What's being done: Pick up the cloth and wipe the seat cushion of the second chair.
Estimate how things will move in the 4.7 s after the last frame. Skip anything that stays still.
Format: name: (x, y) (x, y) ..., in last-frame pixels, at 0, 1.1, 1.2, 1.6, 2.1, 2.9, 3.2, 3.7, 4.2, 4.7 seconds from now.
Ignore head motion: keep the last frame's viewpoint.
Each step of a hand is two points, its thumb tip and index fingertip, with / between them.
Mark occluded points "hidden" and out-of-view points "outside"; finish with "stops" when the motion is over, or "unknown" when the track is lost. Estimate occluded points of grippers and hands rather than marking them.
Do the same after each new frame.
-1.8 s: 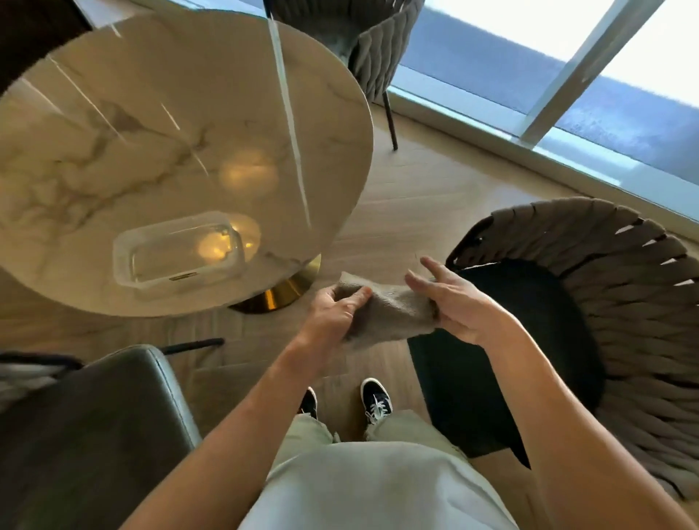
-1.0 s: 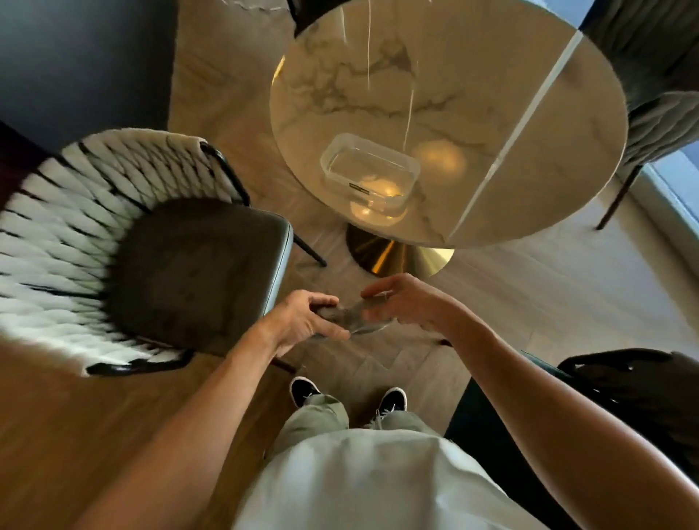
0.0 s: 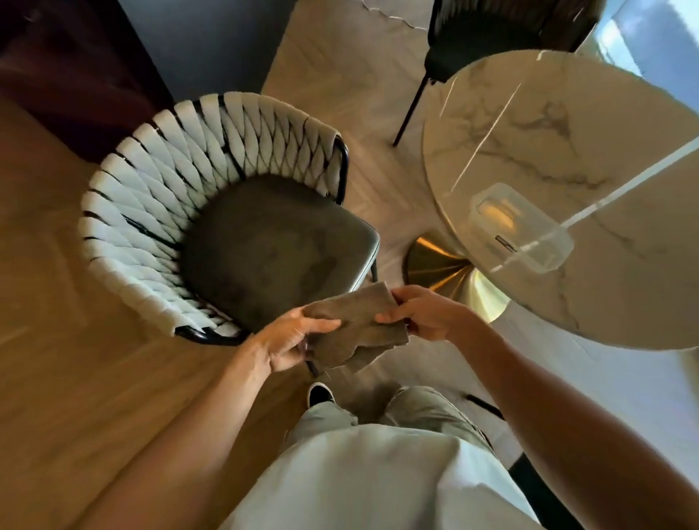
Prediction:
grey-brown cleaning cloth: (356, 326) (339, 279) (341, 287) (373, 259) (364, 255) (340, 284) (371, 239) (306, 326) (339, 271) (360, 236)
left hand: (341, 324)/(344, 314) (336, 299)/(325, 296) (339, 305)/(328, 302) (315, 333)/(311, 331) (291, 347)/(278, 348) (286, 344)/(279, 346) (285, 345)/(276, 348) (268, 350)/(277, 344) (283, 342)/(274, 343) (285, 343)/(271, 343)
right hand: (376, 320)/(369, 304) (337, 248)/(335, 270) (339, 274)/(338, 288) (369, 261)/(369, 258) (363, 263)/(358, 257) (345, 299)/(331, 293) (373, 242)/(364, 239) (304, 342)/(292, 341) (341, 283)/(330, 279) (363, 245)/(351, 241)

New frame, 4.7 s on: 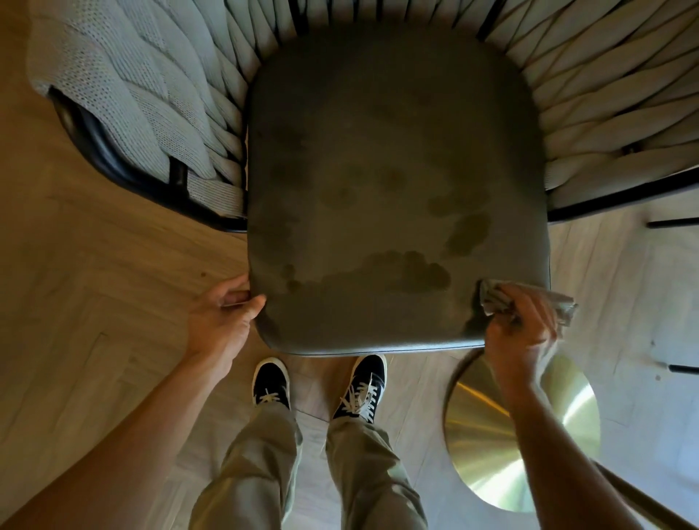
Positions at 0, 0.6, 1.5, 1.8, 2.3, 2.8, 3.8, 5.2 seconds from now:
grey-brown cleaning cloth: (526, 302) (287, 297) (467, 287) (289, 285) (491, 278) (486, 273) (542, 259) (511, 246)
left hand: (265, 300)/(253, 275) (227, 262)/(253, 274) (263, 293)/(254, 270) (224, 249)/(255, 263) (260, 261)/(250, 253) (263, 267)/(255, 248) (261, 251)/(252, 236) (251, 226)/(252, 229)
right hand: (510, 317)/(503, 291) (253, 313)/(245, 290) (452, 307)/(440, 277) (239, 305)/(239, 277) (475, 301)/(470, 266) (469, 285)/(459, 262) (523, 271)/(518, 249) (496, 269)/(487, 242)

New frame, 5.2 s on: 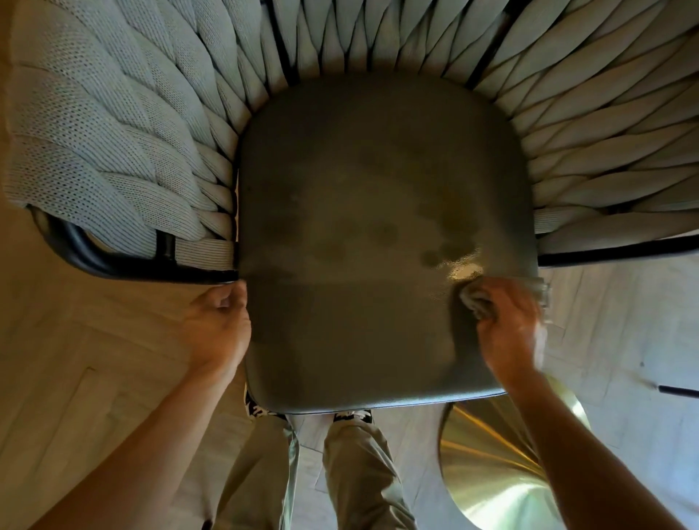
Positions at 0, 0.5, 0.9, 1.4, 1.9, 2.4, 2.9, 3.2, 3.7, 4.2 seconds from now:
grey-brown cleaning cloth: (502, 296) (478, 294) (277, 290) (460, 282) (532, 273) (298, 272) (434, 269) (530, 261) (395, 261) (336, 257)
left hand: (241, 282)/(243, 284) (247, 292)/(240, 280) (205, 268)/(243, 278) (253, 276)/(238, 268) (256, 282)/(241, 267) (208, 251)/(236, 263) (257, 272)/(242, 253) (255, 261)/(240, 257) (241, 254)/(241, 253) (245, 251)/(235, 245)
right hand: (489, 318)/(480, 291) (467, 305)/(455, 278) (232, 299)/(229, 278) (448, 304)/(435, 274) (527, 277)/(527, 260) (259, 286)/(255, 260) (419, 306)/(407, 261) (521, 271)/(519, 247) (376, 277)/(364, 250) (319, 276)/(305, 255)

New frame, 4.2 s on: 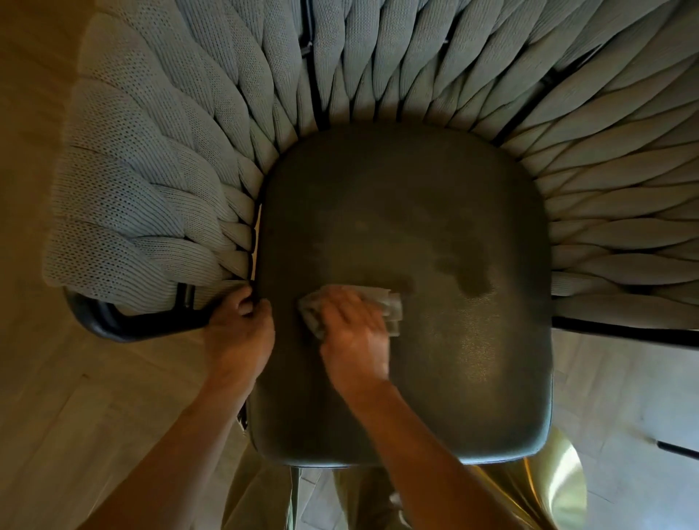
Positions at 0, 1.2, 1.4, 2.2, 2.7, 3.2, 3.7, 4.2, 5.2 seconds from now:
grey-brown cleaning cloth: (352, 309) (316, 297) (310, 291) (536, 292) (316, 273) (453, 281) (537, 275) (322, 263) (540, 259)
left hand: (261, 297)/(251, 286) (244, 263)/(251, 283) (254, 259)/(259, 280) (287, 281)/(257, 266) (250, 249)/(261, 269) (283, 271)/(261, 258) (284, 270)/(262, 255) (257, 230)/(265, 259) (285, 255)/(257, 237)
right hand: (333, 329)/(320, 304) (274, 303)/(272, 275) (267, 304)/(266, 277) (530, 299)/(531, 280) (271, 278)/(270, 257) (442, 300)/(433, 264) (530, 289)/(529, 265) (285, 276)/(278, 250) (531, 267)/(525, 247)

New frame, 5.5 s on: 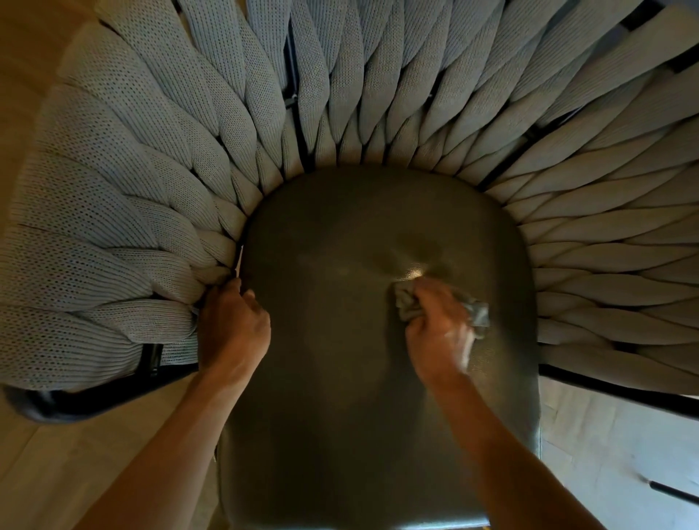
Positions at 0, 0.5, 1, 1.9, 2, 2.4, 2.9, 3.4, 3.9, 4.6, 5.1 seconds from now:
grey-brown cleaning cloth: (441, 306) (302, 292) (506, 295) (300, 267) (301, 267) (445, 275) (515, 273) (303, 251) (420, 259) (437, 247) (298, 215)
left hand: (249, 290)/(238, 279) (232, 266)/(238, 275) (263, 276)/(236, 264) (230, 245)/(244, 269) (235, 247)/(246, 269) (273, 265)/(239, 257) (274, 258)/(239, 235) (233, 218)/(250, 249) (283, 249)/(242, 223) (240, 234)/(248, 225) (259, 223)/(238, 216)
right hand: (429, 313)/(414, 288) (266, 302)/(261, 282) (497, 309)/(498, 281) (254, 277)/(252, 256) (259, 275)/(254, 257) (428, 306)/(424, 268) (499, 277)/(497, 258) (250, 267)/(254, 236) (402, 300)/(398, 248) (418, 260)/(419, 224) (289, 244)/(273, 203)

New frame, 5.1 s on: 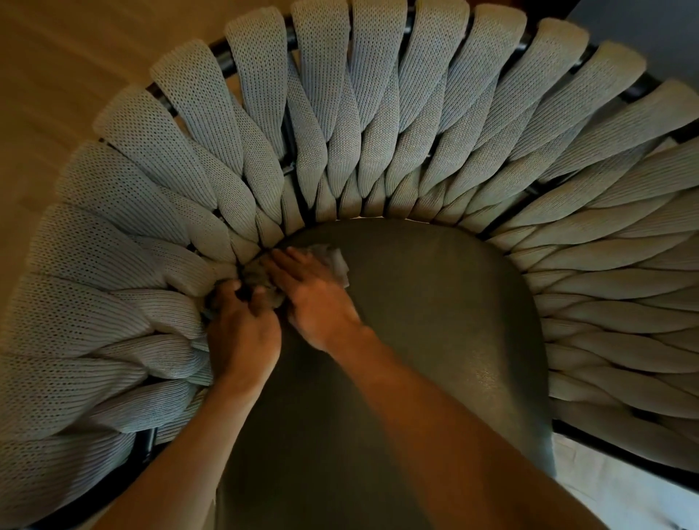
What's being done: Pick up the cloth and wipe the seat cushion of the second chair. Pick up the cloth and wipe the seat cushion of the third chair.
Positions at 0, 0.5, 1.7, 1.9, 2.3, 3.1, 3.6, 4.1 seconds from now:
grey-brown cleaning cloth: (298, 272) (446, 253) outside hidden hidden hidden hidden hidden
left hand: (257, 288)/(238, 278) (350, 348)/(284, 282) outside unknown
right hand: (289, 301)/(273, 261) (437, 274)/(434, 227) outside unknown

